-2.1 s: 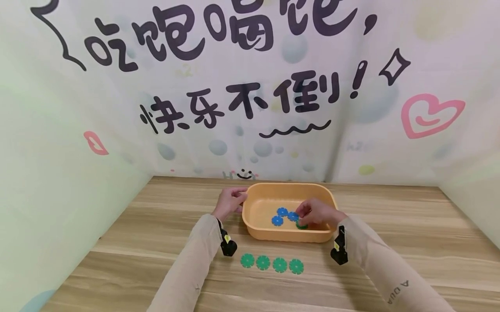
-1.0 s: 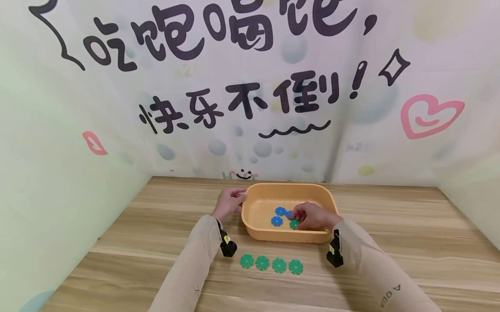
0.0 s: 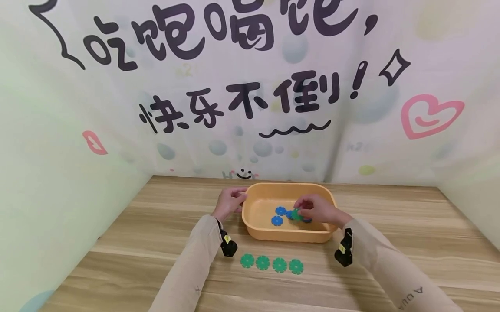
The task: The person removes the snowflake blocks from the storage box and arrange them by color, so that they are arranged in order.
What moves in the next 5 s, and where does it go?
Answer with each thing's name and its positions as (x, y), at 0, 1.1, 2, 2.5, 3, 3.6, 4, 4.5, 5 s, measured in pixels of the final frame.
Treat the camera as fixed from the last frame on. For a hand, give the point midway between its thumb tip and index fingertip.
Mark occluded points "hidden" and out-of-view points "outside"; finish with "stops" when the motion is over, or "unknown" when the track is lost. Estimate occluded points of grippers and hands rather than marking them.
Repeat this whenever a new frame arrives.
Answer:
green snowflake block: (297, 214) (312, 261) (313, 267) stops
blue snowflake block: hidden (316, 210) (316, 210) (316, 210) (316, 210) (316, 210) (313, 211) (308, 212) (301, 214)
right hand: (296, 211) (309, 256) (308, 262) (309, 254) (305, 208) (301, 199) (302, 202) (299, 205) (297, 212)

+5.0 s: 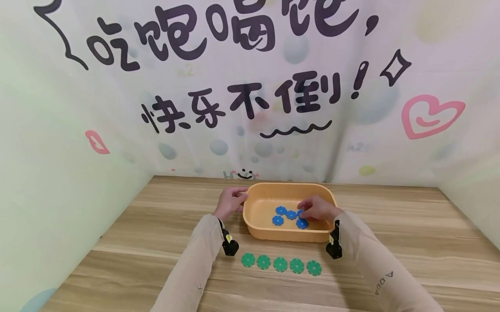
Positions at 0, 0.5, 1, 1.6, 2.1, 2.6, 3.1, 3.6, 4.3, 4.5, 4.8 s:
blue snowflake block: (302, 214) (301, 215) (298, 212) (294, 215) (282, 225) (252, 268) (247, 274) (246, 276) stops
right hand: (298, 212) (299, 215) (297, 213) (294, 212) (281, 221) (249, 263) (244, 270) (244, 271) (245, 271) (252, 258) (275, 226)

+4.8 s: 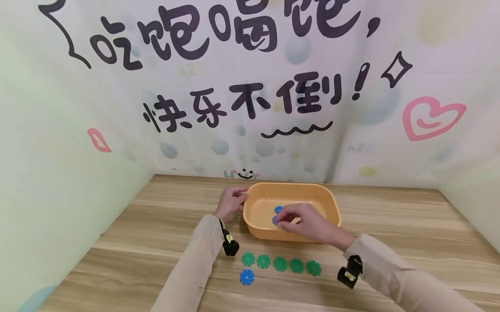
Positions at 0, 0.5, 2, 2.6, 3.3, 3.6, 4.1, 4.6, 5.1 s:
blue snowflake block: (301, 225) (301, 225) (300, 225) (298, 222) (295, 210) (292, 215) (279, 242) (266, 272) (264, 277)
right hand: (276, 225) (295, 211) (298, 225) (295, 223) (295, 207) (292, 212) (276, 238) (263, 268) (260, 272)

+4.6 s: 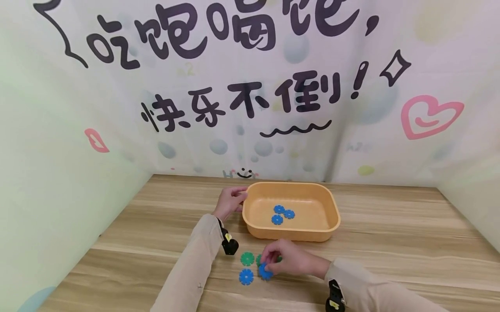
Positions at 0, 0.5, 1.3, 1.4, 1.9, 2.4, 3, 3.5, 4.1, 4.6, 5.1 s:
blue snowflake block: (289, 214) (289, 214) (289, 214) (289, 214) (289, 214) (289, 214) (288, 214) (289, 214) (290, 212) (289, 214) (281, 232)
right hand: (262, 268) (259, 272) (272, 235) (275, 226) (284, 206) (287, 209) (288, 215) (289, 214) (290, 210) (289, 211) (282, 229)

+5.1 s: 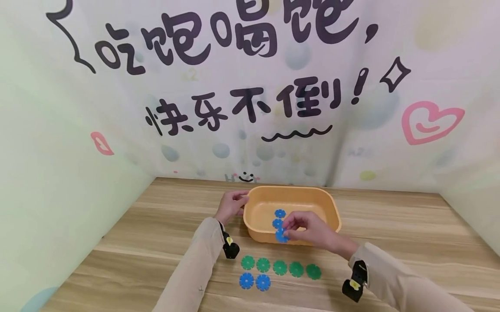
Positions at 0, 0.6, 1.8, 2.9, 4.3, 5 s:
blue snowflake block: (282, 235) (279, 272) (279, 283) stops
right hand: (282, 232) (277, 267) (278, 275) (275, 212) (274, 222) (276, 223)

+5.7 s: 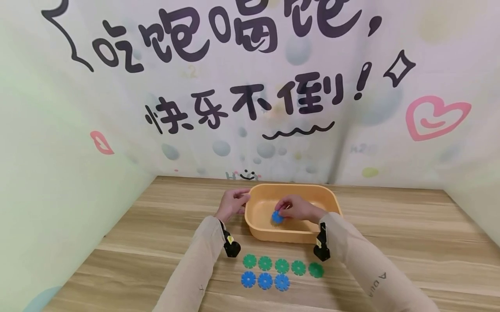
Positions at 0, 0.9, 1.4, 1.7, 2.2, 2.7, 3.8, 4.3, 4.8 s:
blue snowflake block: (277, 217) (295, 234) (298, 271) (299, 277) (300, 282) (301, 285) stops
right hand: (277, 213) (294, 230) (295, 265) (294, 271) (296, 276) (297, 275) (283, 204) (279, 198) (274, 206)

